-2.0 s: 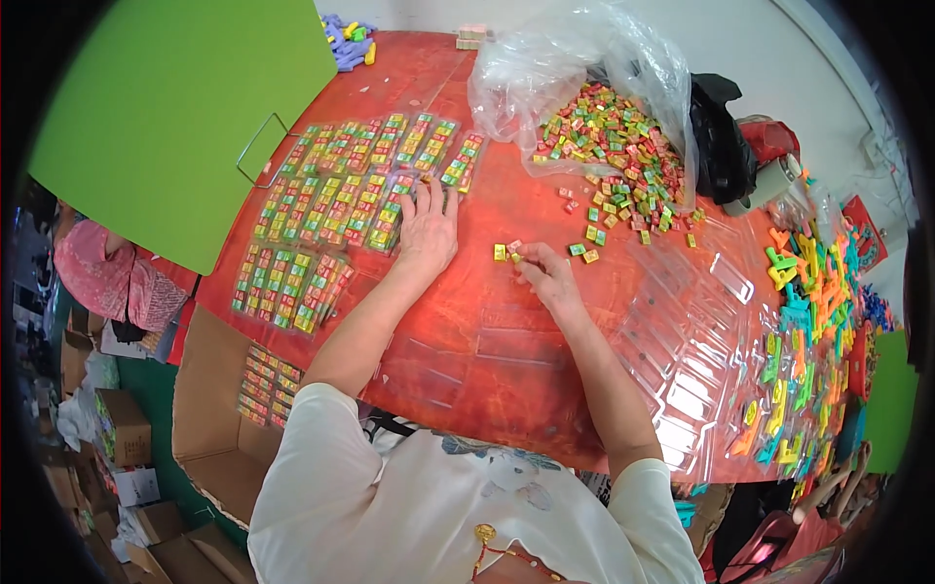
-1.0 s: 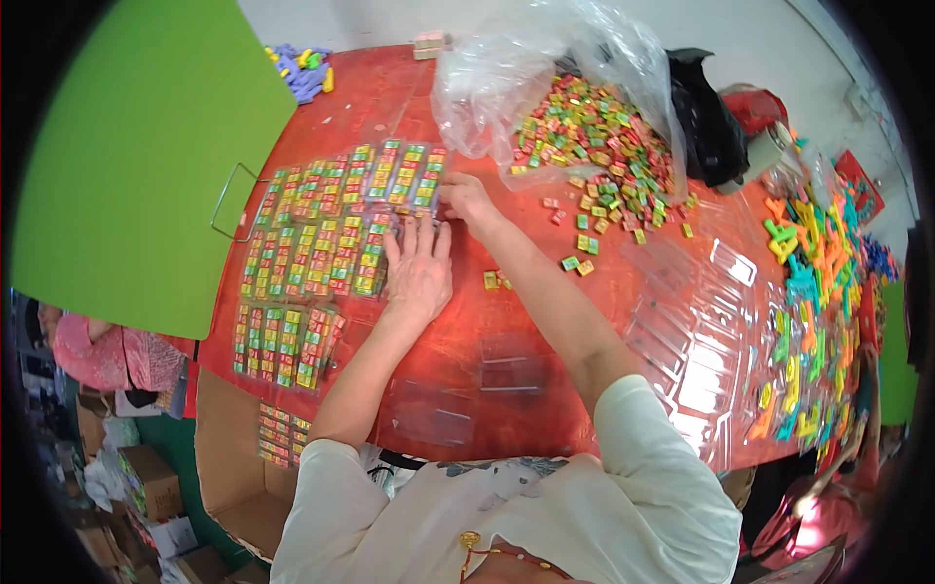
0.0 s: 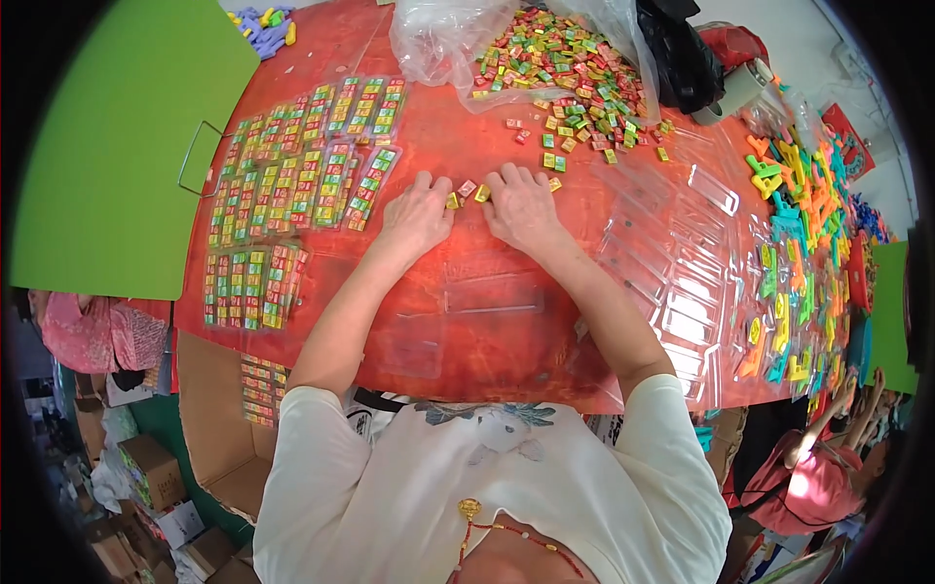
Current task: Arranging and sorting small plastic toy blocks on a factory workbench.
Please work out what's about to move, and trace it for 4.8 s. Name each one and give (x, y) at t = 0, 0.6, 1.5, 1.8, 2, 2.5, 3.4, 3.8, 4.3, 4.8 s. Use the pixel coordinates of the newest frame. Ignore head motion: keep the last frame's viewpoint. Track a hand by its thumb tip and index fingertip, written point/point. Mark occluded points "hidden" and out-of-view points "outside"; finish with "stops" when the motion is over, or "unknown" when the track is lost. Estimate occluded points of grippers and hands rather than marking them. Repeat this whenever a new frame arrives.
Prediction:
clear blister tray: (494, 295) (494, 295) (494, 295) (494, 295) (494, 295) (494, 295) (494, 295) (476, 265) (487, 265) (477, 256)
row of small colorful blocks: (466, 193) (477, 195) (494, 189) (497, 185) (501, 185) (505, 184) (494, 257) (485, 263) (502, 265) (491, 256)
small yellow block: hidden hidden hidden hidden hidden hidden (550, 187) (550, 187) (538, 209) (526, 232)
left hand: (446, 214)/(442, 190) (465, 210)/(469, 178) (496, 201)/(493, 180) (489, 197)/(485, 179) (493, 198)/(488, 179) (489, 199)/(484, 178) (478, 270)/(478, 250) (451, 275)/(462, 251) (482, 289)/(502, 251) (482, 274)/(494, 247)
right hand: (489, 206)/(493, 188) (538, 201)/(535, 178) (528, 147)/(529, 139) (521, 187)/(513, 173) (519, 125)/(521, 119) (523, 189)/(533, 181) (516, 266)/(511, 245) (521, 268)/(513, 247) (540, 208)/(543, 193) (533, 237)/(524, 218)

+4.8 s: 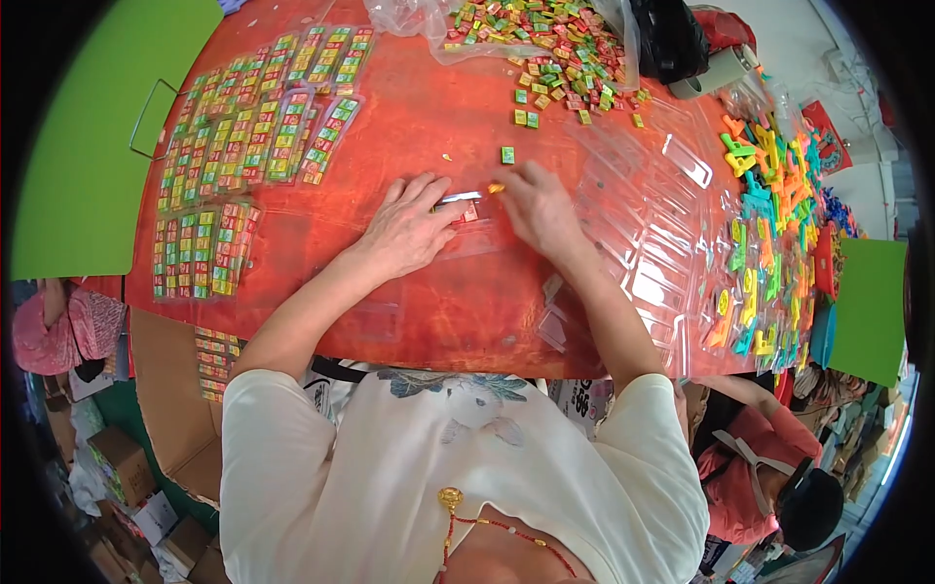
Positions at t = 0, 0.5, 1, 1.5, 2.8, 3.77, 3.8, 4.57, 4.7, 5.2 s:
clear blister tray: (443, 213) (450, 216) (445, 215) (441, 199) (417, 190) stops
clear blister tray: hidden hidden (453, 240) (453, 240) (440, 209) (485, 226) stops
row of small colorful blocks: (457, 213) (462, 215) (460, 213) (444, 197) (417, 190) stops
small yellow block: (497, 188) (482, 209) (479, 208) (470, 185) (445, 146) stops
left hand: (448, 232)/(462, 203) (449, 230)/(460, 205) (447, 230)/(460, 203) (438, 179)/(444, 150) (469, 246)/(486, 200) (446, 123)/(454, 110) (446, 126)/(451, 115) (433, 157)/(430, 144) (435, 156)/(432, 143) (432, 155)/(434, 131)
right hand: (504, 194)/(495, 174) (491, 215)/(480, 190) (503, 199)/(495, 178) (523, 167)/(526, 144) (542, 104)/(556, 93) (513, 158)/(509, 127) (509, 155)/(505, 124) (481, 172)/(492, 162) (471, 161)/(485, 152) (475, 160)/(481, 156)

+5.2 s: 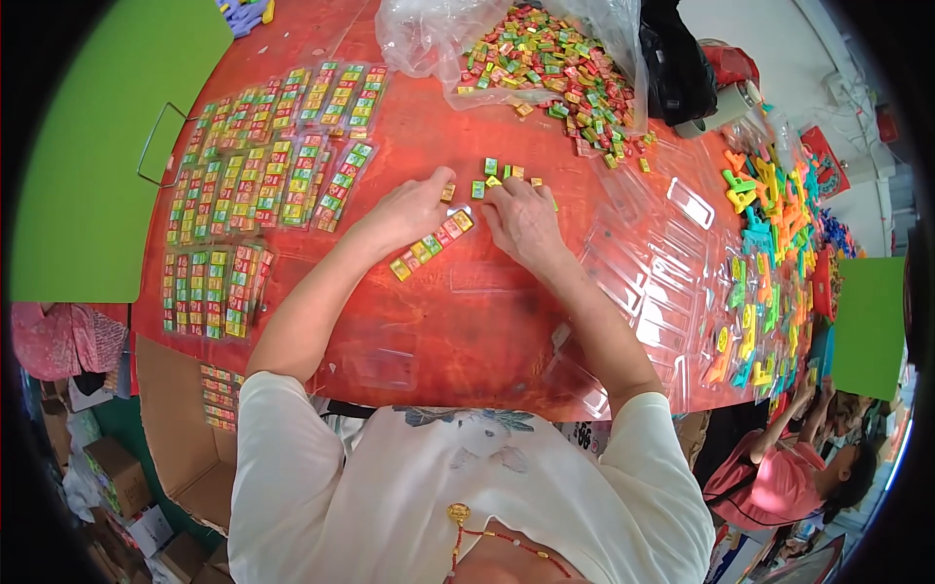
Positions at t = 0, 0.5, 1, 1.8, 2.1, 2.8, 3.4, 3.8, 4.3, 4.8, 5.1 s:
row of yellow and green blocks: hidden (474, 187) (481, 184) (487, 174) (487, 172) (500, 180) (498, 174) (502, 169) (511, 174) (484, 173) (475, 179)
left hand: (444, 203)/(445, 177) (453, 195)/(452, 175) (466, 197)/(463, 176) (477, 193)/(470, 171) (480, 191)/(472, 169) (489, 184)/(477, 164) (479, 185)/(475, 169) (485, 188)/(480, 170) (496, 187)/(502, 157) (455, 205)/(457, 157) (455, 194)/(459, 168)
right hand: (486, 208)/(492, 204) (493, 197)/(497, 188) (490, 192)/(499, 185) (523, 185)/(520, 162) (499, 176)/(494, 158) (533, 179)/(534, 167) (521, 187)/(530, 178) (521, 173)/(530, 169) (531, 199)/(538, 181) (510, 187)/(507, 152) (491, 192)/(481, 163)

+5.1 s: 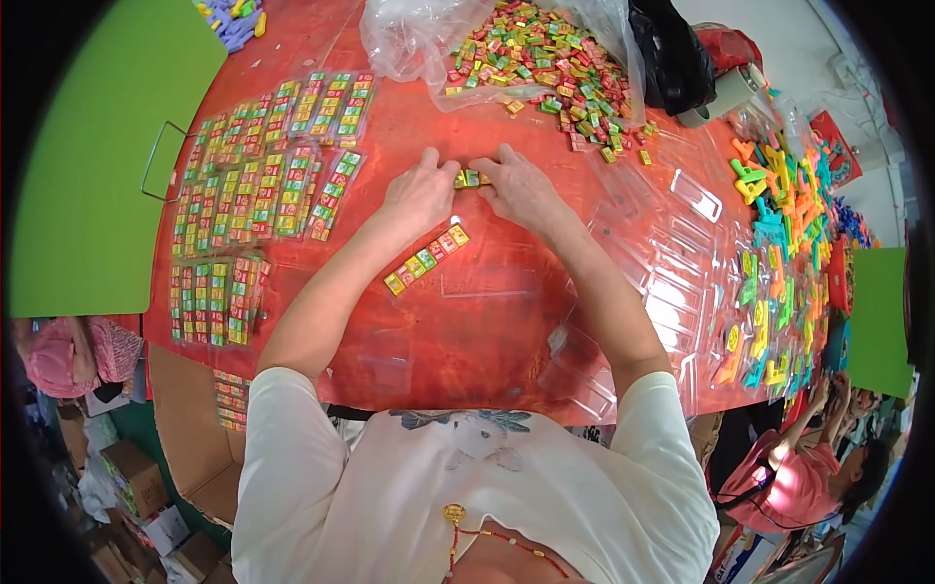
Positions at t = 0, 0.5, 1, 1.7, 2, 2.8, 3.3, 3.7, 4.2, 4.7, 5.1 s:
clear blister tray: (427, 258) (427, 258) (437, 253) (426, 265) (426, 265) (426, 265) (426, 265) (426, 265) (397, 241) (389, 246) (382, 250)
clear blister tray: (488, 279) (488, 279) (485, 276) (468, 272) (463, 276) (488, 261) (487, 259) (469, 251) (440, 233) stops
row of small colorful blocks: (427, 258) (427, 258) (450, 243) (425, 284) (425, 284) (425, 284) (425, 284) (425, 284) (388, 246) (375, 260) (363, 268)
row of yellow and green blocks: (469, 178) (486, 197) (488, 274) (475, 273) (479, 277) (502, 259) (504, 259) (491, 250) (475, 239) (460, 229) (452, 228)
small green block: hidden hidden (546, 206) (546, 206) (546, 206) (531, 236) (541, 239) (546, 231) (552, 221) stops
left hand: (449, 194)/(452, 168) (463, 202)/(471, 179) (459, 274)/(473, 246) (446, 278)/(450, 258) (472, 294)/(487, 267) (486, 284)/(490, 257) (500, 280)/(515, 249) (493, 270)/(501, 240) (468, 250)/(470, 213) (458, 247)/(465, 215) (453, 242)/(451, 200)
right hand: (486, 191)/(475, 162) (505, 204)/(496, 181) (516, 287)/(509, 259) (509, 278)/(499, 258) (510, 278)/(498, 262) (534, 245)/(540, 231) (543, 249)/(548, 234) (547, 185)/(555, 165) (561, 127)/(568, 124) (533, 155)/(548, 149) (473, 217)/(481, 203)

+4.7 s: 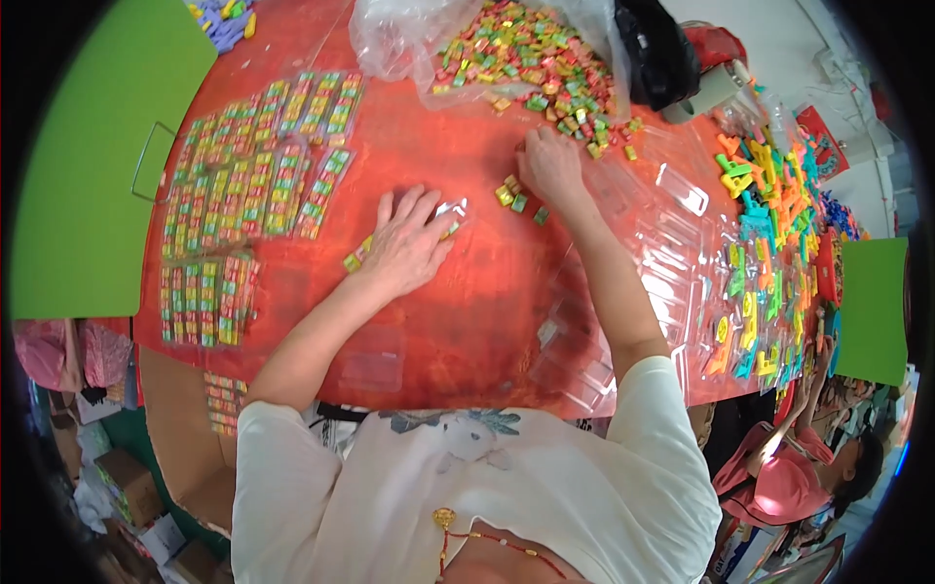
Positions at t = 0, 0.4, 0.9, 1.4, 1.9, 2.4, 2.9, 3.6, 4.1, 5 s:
clear blister tray: (377, 242) (370, 246) (379, 239) (365, 245) (358, 250) (351, 239) (313, 182) stops
clear blister tray: (434, 232) (432, 231) (429, 235) (422, 240) (421, 262) (383, 238) (339, 170) (326, 178) (321, 190) (321, 190)
row of small colorful blocks: (364, 253) (352, 260) (369, 243) (344, 261) (309, 278) hidden hidden hidden hidden hidden
row of yellow and green blocks: (446, 226) (439, 225) (427, 236) (415, 247) (412, 266) (393, 233) (340, 163) (326, 178) (319, 191) (319, 191)
small yellow block: hidden hidden (405, 213) (397, 217) (394, 230) hidden hidden hidden hidden hidden
small red block: hidden (457, 205) (459, 210) (443, 214) (427, 218) (411, 222) hidden hidden hidden hidden
handful of small colorful blocks: hidden hidden hidden hidden hidden hidden hidden (500, 91) (456, 103) (455, 171)
left hand: (445, 244)/(451, 212) (439, 239)/(436, 197) (385, 255)/(377, 217) (340, 235)/(337, 204) (326, 252)/(321, 219) (380, 263)/(372, 218) (335, 198)/(323, 160) (344, 200)/(324, 151) (434, 126)/(439, 93) (377, 342)/(388, 276)
right hand: (517, 153)/(532, 146) (458, 214)/(466, 200) (464, 207)/(467, 201) (458, 240)/(424, 206) (461, 264)/(421, 230) (422, 245)/(394, 201) (489, 209)/(487, 159) (495, 95)/(506, 66) (460, 99)/(460, 89) (458, 265)/(448, 221)

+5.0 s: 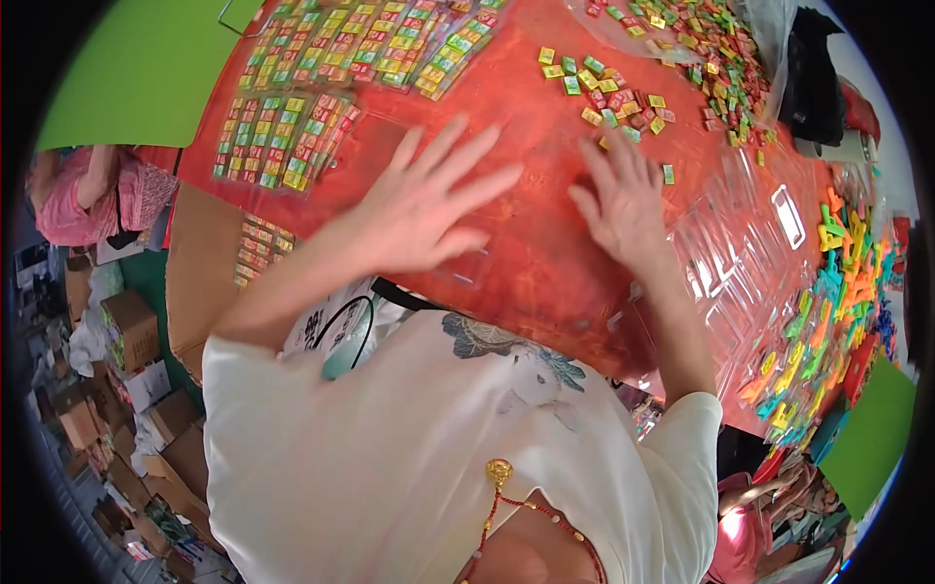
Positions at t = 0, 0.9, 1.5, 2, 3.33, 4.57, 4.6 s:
clear blister tray: (438, 255) (565, 235) stops
handful of small colorful blocks: (611, 96) (596, 86) (567, 143) (561, 144) stops
left hand: (469, 236)/(512, 170) (561, 117)/(576, 80) (523, 136)/(539, 118) (522, 150)/(530, 130) (539, 157)/(542, 134) (517, 167)/(526, 117) (514, 172)/(521, 120)
right hand: (578, 188)/(586, 141) (592, 125)/(596, 97) (585, 172)/(592, 147) (587, 163)/(593, 150) (570, 143)/(580, 135) (585, 158)/(587, 131) (582, 158)/(585, 130)

